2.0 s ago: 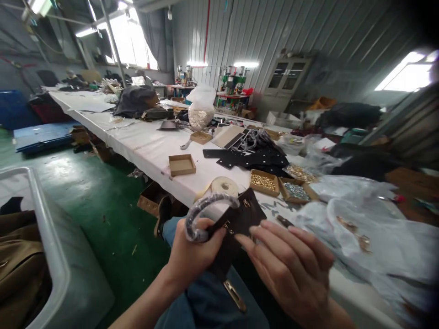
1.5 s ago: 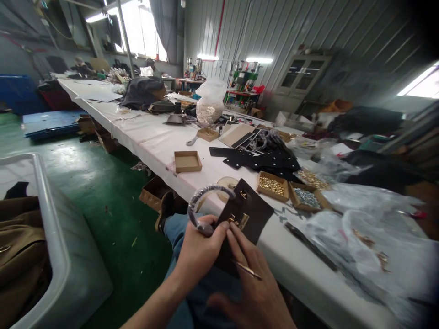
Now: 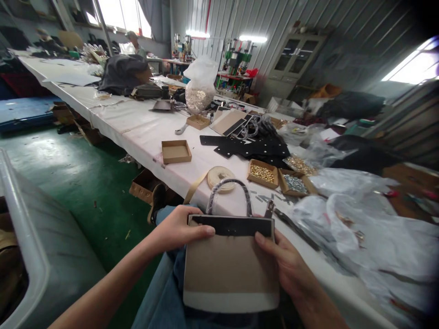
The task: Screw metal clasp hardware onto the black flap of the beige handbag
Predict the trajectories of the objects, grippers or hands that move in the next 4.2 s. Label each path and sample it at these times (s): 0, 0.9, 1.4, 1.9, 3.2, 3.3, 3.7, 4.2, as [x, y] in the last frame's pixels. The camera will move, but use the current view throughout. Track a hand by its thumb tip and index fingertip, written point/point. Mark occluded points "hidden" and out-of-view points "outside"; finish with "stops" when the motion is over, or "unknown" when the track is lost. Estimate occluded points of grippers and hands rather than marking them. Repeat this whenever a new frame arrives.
beige handbag panel with black flap and handle: [231, 259] [227, 190] [220, 181] [222, 181] [226, 197] stops
left hand: [217, 233]/[207, 233] [213, 170]/[204, 174] [215, 171]/[204, 170] [215, 173]/[205, 168] [223, 177]/[219, 176] stops
right hand: [257, 232]/[250, 219] [232, 171]/[235, 169] [235, 172]/[233, 175] [236, 170]/[242, 160] [234, 178]/[235, 174] [234, 179]/[235, 174] [289, 201]/[287, 198] [390, 258]/[374, 257]

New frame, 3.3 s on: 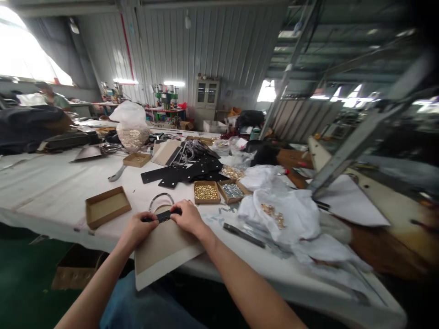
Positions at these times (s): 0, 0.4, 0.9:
right hand: [171, 217]/[170, 212] [214, 225]/[211, 222] [285, 241]/[281, 244]

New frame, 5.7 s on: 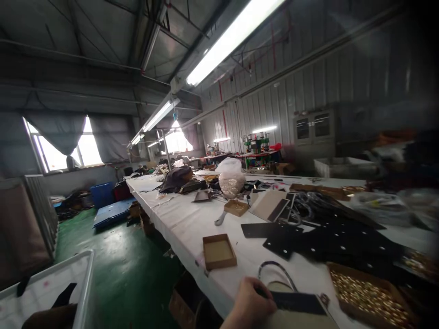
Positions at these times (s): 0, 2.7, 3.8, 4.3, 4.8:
beige handbag panel with black flap and handle: [300, 316] outside outside outside outside
small silver clasp backing plate: hidden hidden [292, 304] [282, 304] [283, 305]
left hand: [282, 319]/[275, 301] [277, 317]/[279, 309] [276, 311]/[277, 308] stops

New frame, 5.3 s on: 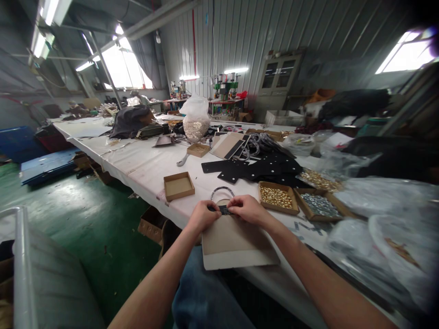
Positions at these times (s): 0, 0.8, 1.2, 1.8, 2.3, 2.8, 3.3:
beige handbag panel with black flap and handle: [235, 235] [226, 221] [228, 226] [233, 234] [235, 236] stops

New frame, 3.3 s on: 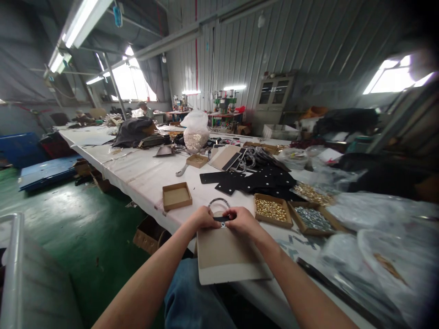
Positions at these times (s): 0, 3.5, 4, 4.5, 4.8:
black screwdriver: [331, 287] [331, 287] [331, 287] [312, 272] [274, 223]

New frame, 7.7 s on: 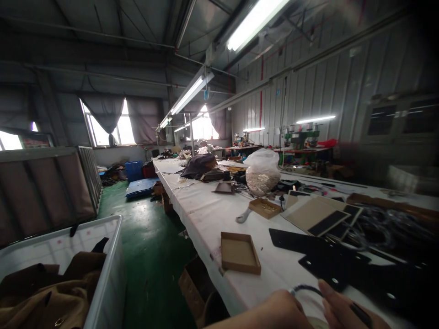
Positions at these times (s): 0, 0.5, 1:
black screwdriver: [352, 320] [352, 322] [335, 320]

